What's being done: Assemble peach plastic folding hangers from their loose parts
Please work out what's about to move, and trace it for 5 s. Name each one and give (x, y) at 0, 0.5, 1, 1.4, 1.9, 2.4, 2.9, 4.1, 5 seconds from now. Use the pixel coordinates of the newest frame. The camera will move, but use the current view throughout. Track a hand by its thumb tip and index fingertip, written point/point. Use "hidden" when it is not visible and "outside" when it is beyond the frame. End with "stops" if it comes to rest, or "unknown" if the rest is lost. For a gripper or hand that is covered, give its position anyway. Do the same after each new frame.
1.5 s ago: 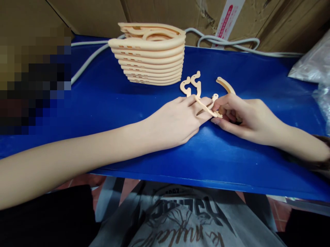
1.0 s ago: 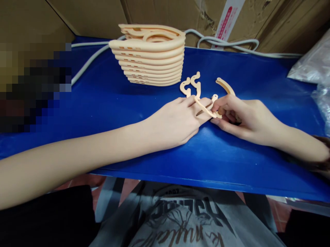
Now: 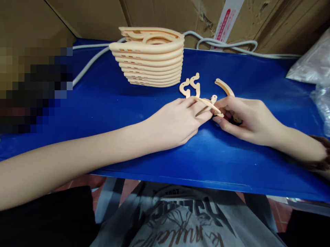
peach plastic hanger hook: (210, 104) (215, 95) (212, 101) (212, 101) (211, 102) (211, 103) (210, 103) (203, 115) (203, 115)

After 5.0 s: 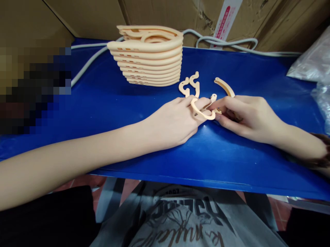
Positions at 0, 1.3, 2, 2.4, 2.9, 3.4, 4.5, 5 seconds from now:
peach plastic hanger hook: (203, 114) (203, 115) (203, 115) (202, 115) (202, 116) (202, 117) (202, 116) (216, 88)
right hand: (216, 116)/(210, 115) (215, 116)/(209, 117) (215, 116)/(208, 116) (215, 117)/(208, 114) (213, 117)/(206, 114) (214, 116)/(205, 115) (214, 117)/(204, 113) (225, 106)/(216, 108)

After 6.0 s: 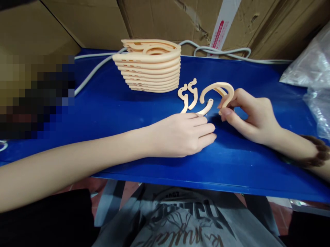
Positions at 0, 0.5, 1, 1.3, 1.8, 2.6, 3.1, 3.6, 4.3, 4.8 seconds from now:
peach plastic hanger hook: (225, 86) (233, 78) (226, 82) (218, 95) (222, 80) (239, 66) (247, 62) (230, 74) (226, 79) (225, 80)
peach plastic hanger arm: (225, 96) (225, 96) (225, 96) (225, 96) (225, 96) (227, 112) (224, 114) (213, 113) (216, 117) (213, 112)
left hand: (210, 141)/(212, 136) (201, 127)/(212, 101) (203, 128)/(207, 105) (201, 127)/(208, 108) (222, 139)/(212, 128) (212, 171)/(225, 144) (215, 159)/(223, 144) (214, 152)/(219, 139) (210, 139)/(210, 140) (208, 136)/(214, 134)
right hand: (219, 110)/(225, 112) (222, 105)/(227, 108) (219, 108)/(225, 110) (215, 117)/(220, 118) (218, 110)/(217, 114) (225, 95)/(229, 100) (231, 91)/(233, 97) (221, 102)/(225, 107) (218, 105)/(222, 110) (218, 106)/(221, 111)

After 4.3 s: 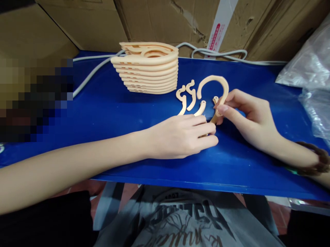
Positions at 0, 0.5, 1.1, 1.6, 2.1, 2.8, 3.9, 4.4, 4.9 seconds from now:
peach plastic hanger hook: (222, 81) (221, 82) (217, 87) (217, 86) (218, 89) (219, 89) (234, 87) (218, 95) (217, 91)
peach plastic hanger arm: (214, 118) (211, 113) (212, 115) (211, 116) (210, 116) (211, 115) (212, 134) (210, 139) (211, 138)
left hand: (208, 139)/(208, 141) (206, 137)/(212, 135) (204, 136)/(210, 137) (206, 135)/(210, 138) (208, 135)/(213, 138) (205, 133)/(213, 131) (206, 132)/(205, 131) (211, 142)/(200, 135) (210, 139)/(201, 137)
right hand: (215, 106)/(219, 111) (215, 107)/(218, 112) (212, 109)/(216, 114) (213, 110)/(216, 114) (213, 117)/(220, 118) (213, 116)/(220, 117) (223, 115)/(229, 119) (215, 119)/(219, 122) (212, 120)/(217, 120)

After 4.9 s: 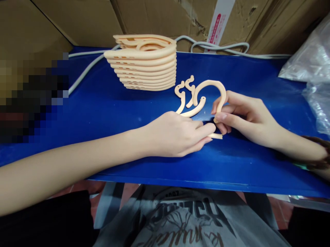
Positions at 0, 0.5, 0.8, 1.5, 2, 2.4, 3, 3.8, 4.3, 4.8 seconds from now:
peach plastic hanger hook: (219, 86) (210, 96) (221, 82) (251, 76) (252, 75) (249, 80) (241, 85) (235, 93) (219, 104) (229, 90)
peach plastic hanger arm: (212, 136) (212, 137) (212, 123) (204, 112) (203, 106) (202, 108) (202, 112) (200, 120) (196, 125) (202, 121)
left hand: (211, 137)/(202, 135) (211, 138)/(206, 132) (210, 124)/(204, 123) (205, 113)/(199, 110) (203, 110)/(200, 106) (201, 111)/(199, 106) (201, 115)/(201, 109) (203, 122)/(202, 117) (204, 127)/(201, 125) (206, 119)/(200, 120)
right hand: (213, 117)/(218, 117) (211, 119)/(216, 125) (214, 109)/(215, 114) (216, 104)/(218, 107) (227, 92)/(225, 100) (226, 92)/(228, 99) (220, 104)/(219, 107) (215, 115)/(214, 115) (212, 125)/(211, 122) (219, 113)/(222, 104)

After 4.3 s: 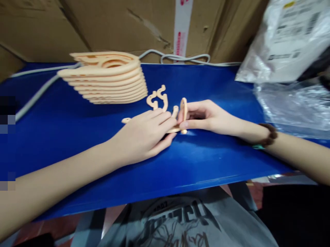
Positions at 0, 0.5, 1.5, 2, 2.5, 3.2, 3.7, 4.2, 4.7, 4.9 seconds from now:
peach plastic hanger hook: (185, 108) (191, 96) (200, 86) (199, 87) (201, 85) (195, 93) (202, 92) (204, 92) (206, 94) (199, 101)
peach plastic hanger arm: (171, 130) (175, 126) (172, 120) (174, 115) (175, 115) (176, 119) (140, 109) (136, 107) stops
left hand: (177, 131)/(176, 129) (177, 124)/(174, 124) (172, 115)/(172, 119) (177, 117)/(176, 117) (176, 119)/(178, 115) (178, 124)/(180, 116) (179, 126)/(181, 117) (176, 122)/(178, 116) (175, 120)/(178, 116) (176, 124)/(182, 115)
right hand: (181, 129)/(182, 125) (186, 117)/(188, 109) (189, 103)/(196, 91) (189, 107)/(191, 86) (191, 105)/(192, 84) (188, 111)/(190, 96) (189, 118)/(196, 97) (186, 116)/(201, 100) (185, 121)/(206, 104) (184, 122)/(192, 110)

